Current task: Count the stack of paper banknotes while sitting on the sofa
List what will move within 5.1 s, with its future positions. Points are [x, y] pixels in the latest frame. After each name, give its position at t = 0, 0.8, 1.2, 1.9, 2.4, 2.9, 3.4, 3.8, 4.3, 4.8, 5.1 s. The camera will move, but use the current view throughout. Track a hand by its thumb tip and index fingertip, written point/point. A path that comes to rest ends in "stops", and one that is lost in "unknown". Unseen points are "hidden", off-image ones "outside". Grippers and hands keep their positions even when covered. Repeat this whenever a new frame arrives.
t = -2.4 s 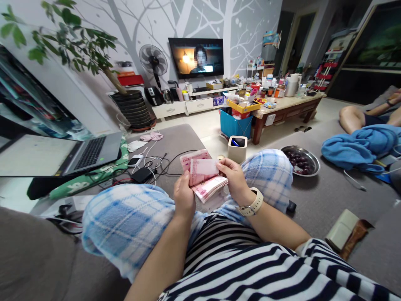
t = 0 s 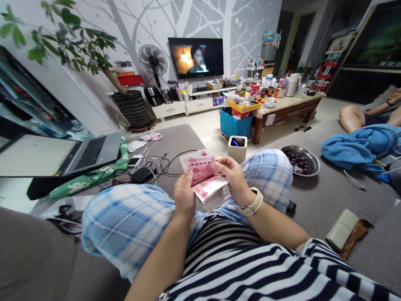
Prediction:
left hand: [195, 170]/[198, 170] [189, 170]/[194, 173] [189, 170]/[193, 173] [187, 173]/[190, 174] [187, 172]/[192, 174] [189, 171]/[194, 173] [197, 171]/[198, 169] [193, 171]/[196, 172] [187, 172]/[191, 172] stops

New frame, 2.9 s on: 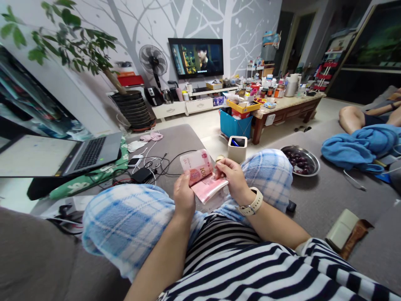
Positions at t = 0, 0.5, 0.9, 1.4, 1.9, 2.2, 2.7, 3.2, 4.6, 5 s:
left hand: [189, 171]/[194, 172] [197, 171]/[198, 169] [193, 171]/[196, 172] [187, 172]/[191, 172] [187, 172]/[192, 173] [188, 172]/[192, 174] [189, 171]/[194, 173] [190, 171]/[194, 173] [196, 171]/[197, 169] [187, 171]/[192, 174]

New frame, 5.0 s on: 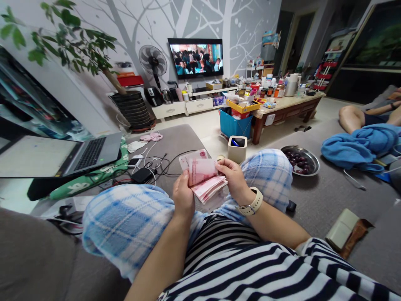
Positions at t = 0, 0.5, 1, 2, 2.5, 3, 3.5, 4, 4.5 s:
stack of paper banknotes: [204, 178] [204, 178] [204, 178] [208, 181] [209, 182] [209, 183] [211, 184] stops
left hand: [187, 171]/[192, 174] [189, 171]/[194, 173] [188, 173]/[192, 173] [197, 170]/[201, 172] [195, 170]/[200, 174] [196, 171]/[200, 175] stops
right hand: [216, 165]/[219, 170] [216, 165]/[218, 169] [216, 166]/[219, 170] [215, 165]/[215, 167] [215, 164]/[216, 167] [214, 164]/[216, 165] [215, 164]/[217, 166] [218, 161]/[219, 162] [218, 162]/[220, 162]

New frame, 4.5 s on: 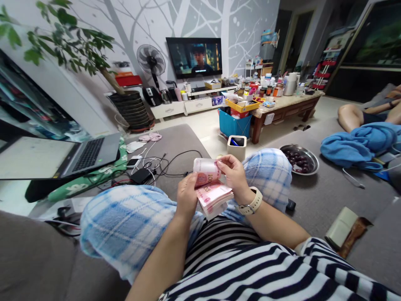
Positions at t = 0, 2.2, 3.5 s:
stack of paper banknotes: [212, 186] [195, 118] [188, 108]
left hand: [197, 171]/[202, 177] [195, 149]/[189, 120] [201, 145]/[187, 104]
right hand: [217, 162]/[219, 162] [198, 120]/[202, 123] [179, 115]/[180, 117]

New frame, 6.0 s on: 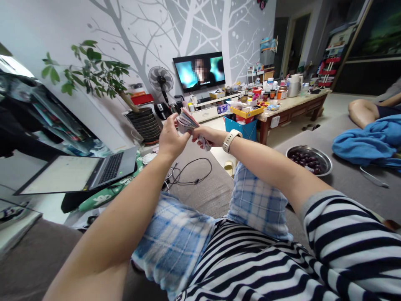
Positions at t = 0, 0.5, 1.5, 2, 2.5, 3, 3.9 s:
stack of paper banknotes: [191, 127] [191, 128] [193, 133] [195, 134] [196, 137] [194, 134] [200, 119]
left hand: [189, 133]/[178, 114] [178, 127]/[175, 120] [178, 128]/[180, 129] [183, 129]/[183, 130] [186, 131]/[187, 133] [187, 132]/[177, 122] [206, 151]/[203, 131]
right hand: [192, 138]/[192, 135] [192, 138]/[192, 135] [191, 138]/[192, 140] [189, 137]/[191, 141] [188, 133]/[191, 143] [189, 138]/[191, 141] [192, 124]/[195, 128]

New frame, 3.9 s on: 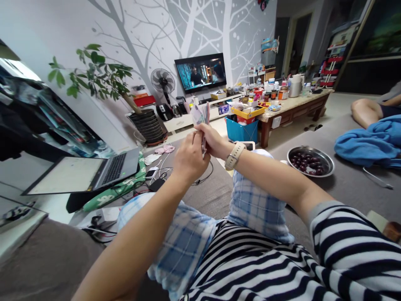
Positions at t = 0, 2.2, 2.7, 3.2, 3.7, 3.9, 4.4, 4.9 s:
stack of paper banknotes: [201, 121] [176, 208] [176, 197] [180, 187] [192, 211] [194, 216] [184, 160] [201, 156]
left hand: [207, 153]/[204, 133] [181, 193]/[178, 192] unknown
right hand: [193, 126]/[197, 130] [187, 192]/[181, 187] [189, 188]/[184, 183] [190, 185]/[188, 182] [190, 184]/[188, 175] [196, 173]/[191, 185] [188, 148]/[187, 145] [211, 147]/[207, 146]

